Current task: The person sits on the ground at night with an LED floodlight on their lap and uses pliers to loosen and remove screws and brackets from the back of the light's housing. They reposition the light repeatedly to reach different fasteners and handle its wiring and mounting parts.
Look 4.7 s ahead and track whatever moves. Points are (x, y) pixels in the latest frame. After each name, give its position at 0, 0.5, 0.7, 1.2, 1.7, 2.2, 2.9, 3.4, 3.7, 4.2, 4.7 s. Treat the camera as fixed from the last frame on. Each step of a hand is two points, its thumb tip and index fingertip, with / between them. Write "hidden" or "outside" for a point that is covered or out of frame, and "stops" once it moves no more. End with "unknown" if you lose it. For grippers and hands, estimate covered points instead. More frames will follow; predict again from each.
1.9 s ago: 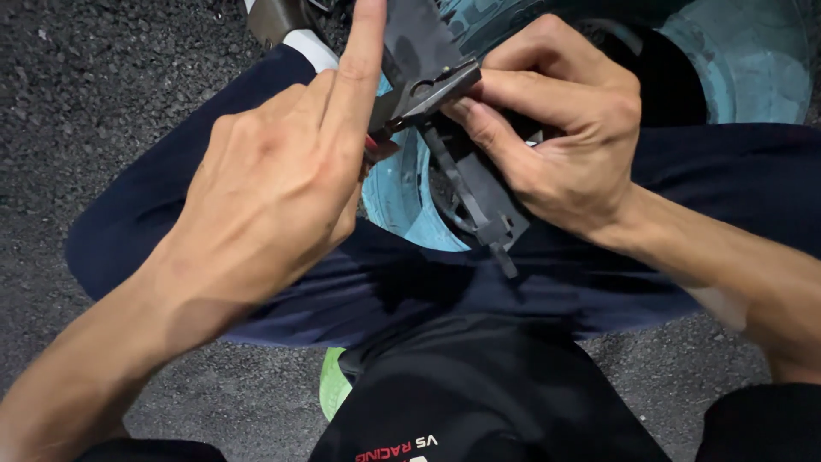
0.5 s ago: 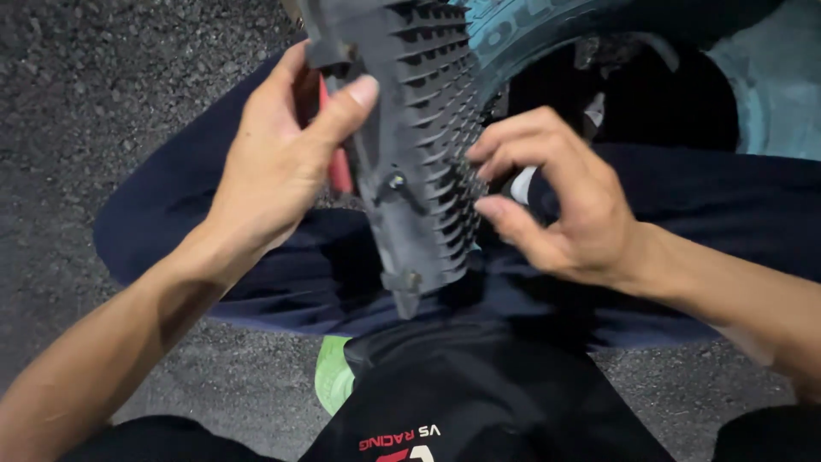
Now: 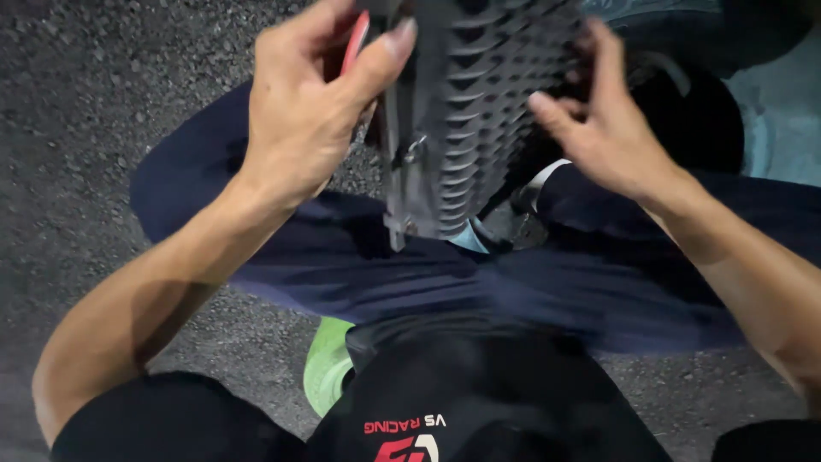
black LED floodlight: (475, 96) (560, 92) (559, 86) (554, 82) (541, 87) (537, 94) (504, 93) (556, 78) (601, 68) (605, 91) (610, 81)
red-handled pliers: (357, 45) (308, 49) (312, 59) (322, 42) (322, 70) (395, 95) (387, 4) outside outside (513, 52) (553, 61)
left hand: (404, 36)/(406, 30) outside/(291, 5) outside outside outside outside/(429, 15) outside outside (397, 71)/outside (427, 48)/outside (483, 78)/outside
right hand: (535, 103)/(587, 18) (808, 11)/outside (813, 26)/outside (781, 33)/(723, 42) (745, 39)/(710, 46) (634, 93)/(586, 116) (528, 136)/(559, 62) (554, 88)/(568, 78) (614, 74)/(621, 67) (643, 77)/(644, 56) (624, 72)/(651, 44)

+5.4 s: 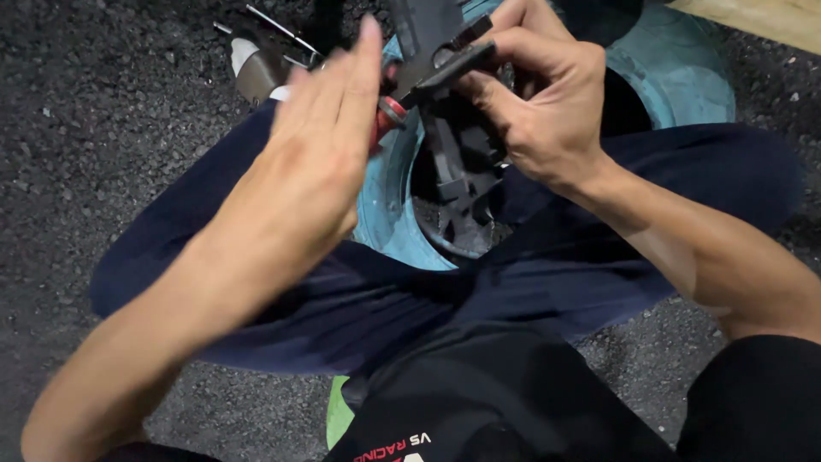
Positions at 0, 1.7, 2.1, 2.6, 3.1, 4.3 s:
black LED floodlight: (446, 103) (458, 135) (459, 133) (445, 124) (452, 106) (417, 72)
red-handled pliers: (400, 103) (302, 97) (312, 95) (263, 106) (294, 92) (339, 46)
left hand: (334, 147)/(367, 27) (198, 148)/(190, 117) (309, 155)/(303, 135) (269, 146)/(246, 115) (314, 83)/(349, 41) (419, 109)/(373, 24)
right hand: (456, 71)/(459, 65) (483, 74)/(478, 84) (501, 83)/(493, 102) (465, 69)/(473, 76) (481, 46)/(478, 47) (463, 34)/(469, 33)

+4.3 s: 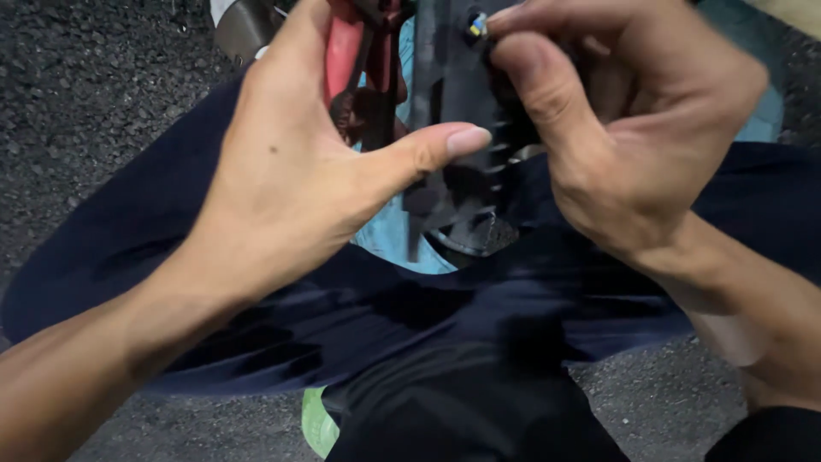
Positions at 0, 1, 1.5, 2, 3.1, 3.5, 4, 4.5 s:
black LED floodlight: (459, 90) (450, 92) (449, 93) (447, 92) (487, 113) (493, 114) (636, 145) (477, 87)
red-handled pliers: (359, 51) (348, 72) (348, 72) (347, 71) (407, 84) (412, 83) (590, 120) (403, 38)
left hand: (464, 152)/(410, 21) (438, 114)/(393, 68) (440, 114)/(396, 64) (436, 120)/(397, 71) (476, 150)/(454, 48) (487, 152)/(466, 53) (610, 193)/(587, 138) (470, 123)/(430, 29)
right hand: (524, 41)/(530, 39) (586, 69)/(542, 75) (588, 64)/(545, 76) (582, 68)/(542, 75) (592, 68)/(584, 42) (582, 61)/(577, 36) (663, 162)/(694, 109) (490, 63)/(455, 26)

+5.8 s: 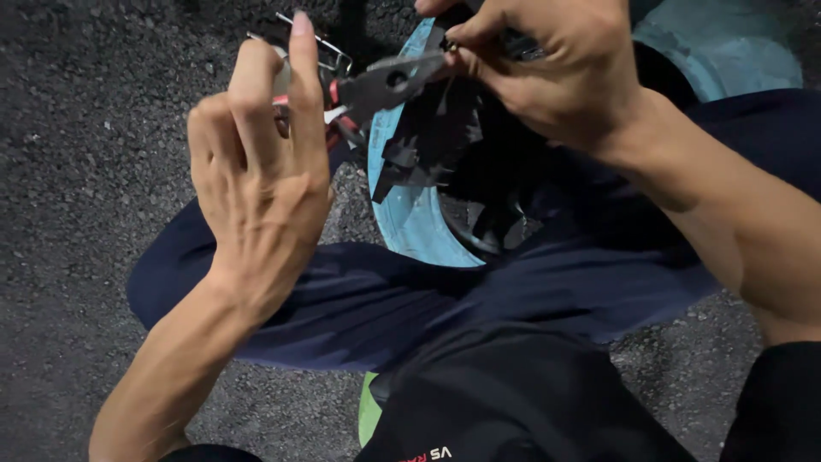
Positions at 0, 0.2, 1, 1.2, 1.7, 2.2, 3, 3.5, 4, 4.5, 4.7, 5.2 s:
black LED floodlight: (443, 109) (443, 106) (438, 104) (445, 101) (443, 100) (446, 93) (436, 99) (442, 96) (437, 90) (436, 90) (442, 87) (440, 95)
red-handled pliers: (336, 105) (337, 95) (357, 104) (367, 109) (362, 110) (361, 107) (344, 74) (360, 96) (352, 84) (332, 81) (333, 109) (347, 110)
left hand: (290, 93)/(287, 21) (294, 100)/(301, 29) (334, 123)/(326, 96) (353, 139)/(355, 107) (380, 136)/(341, 146) (385, 142)/(340, 174) (310, 67)/(310, 16) (335, 126)/(350, 91) (334, 131)/(341, 67) (300, 113)/(313, 30) (302, 151)/(316, 62) (328, 106)/(317, 62)
right hand: (460, 42)/(464, 40) (460, 38)/(464, 40) (447, 49)/(463, 43) (442, 54)/(461, 44) (443, 65)/(467, 54) (445, 65)/(470, 54) (450, 52)/(469, 43) (446, 48)/(473, 38) (450, 38)/(470, 27) (460, 45)/(468, 34) (461, 55)/(482, 45) (462, 64)/(474, 51)

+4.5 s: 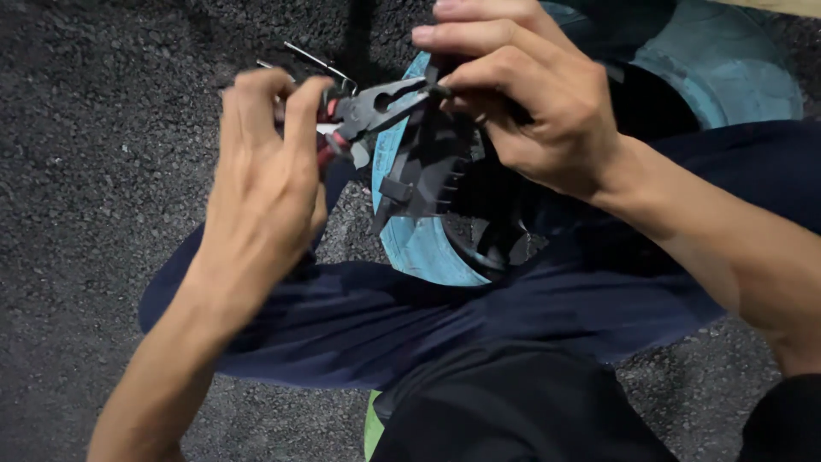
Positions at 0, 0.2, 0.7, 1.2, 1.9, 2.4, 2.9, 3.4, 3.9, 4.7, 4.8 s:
black LED floodlight: (434, 135) (439, 132) (437, 138) (440, 140) (459, 113) (499, 89) (518, 96) (513, 97) (500, 99) (514, 85) (512, 90)
red-handled pliers: (336, 124) (337, 150) (350, 150) (357, 138) (361, 157) (420, 266) (505, 258) (505, 268) (503, 266) (505, 258) (483, 282)
left hand: (306, 153)/(319, 81) (308, 187)/(321, 108) (332, 146)/(322, 108) (327, 143)/(333, 94) (340, 143)/(338, 128) (415, 289)/(465, 267) (502, 262)/(535, 283) (502, 276)/(491, 273) (481, 279)/(473, 250) (485, 264)/(483, 231) (479, 291)/(495, 266)
right hand: (455, 93)/(461, 86) (456, 101)/(475, 95) (458, 109)/(468, 101) (454, 107)/(473, 99) (462, 101)/(472, 92) (524, 125)/(525, 103) (553, 146)/(548, 135) (538, 157)/(533, 143) (532, 146)/(522, 133) (533, 143)/(528, 125) (537, 144)/(531, 124)

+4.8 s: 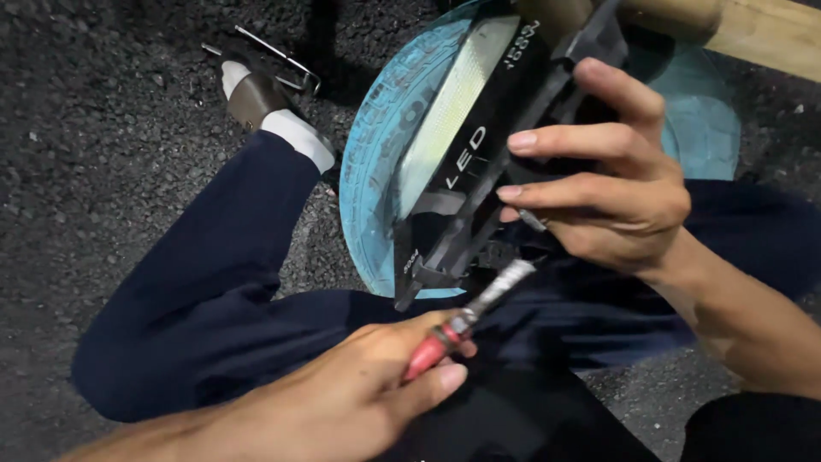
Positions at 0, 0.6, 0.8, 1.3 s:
black LED floodlight: (494, 151) (473, 173) (478, 180) (473, 202)
red-handled pliers: (455, 327) (312, 56) (323, 53) (334, 121)
left hand: (461, 377)/(475, 340) (318, 82)/(276, 65) (348, 74)/(302, 58) (328, 22)/outside
right hand: (516, 207)/(513, 192) (528, 192)/(530, 184) (524, 201)/(538, 192) (521, 211)/(524, 204)

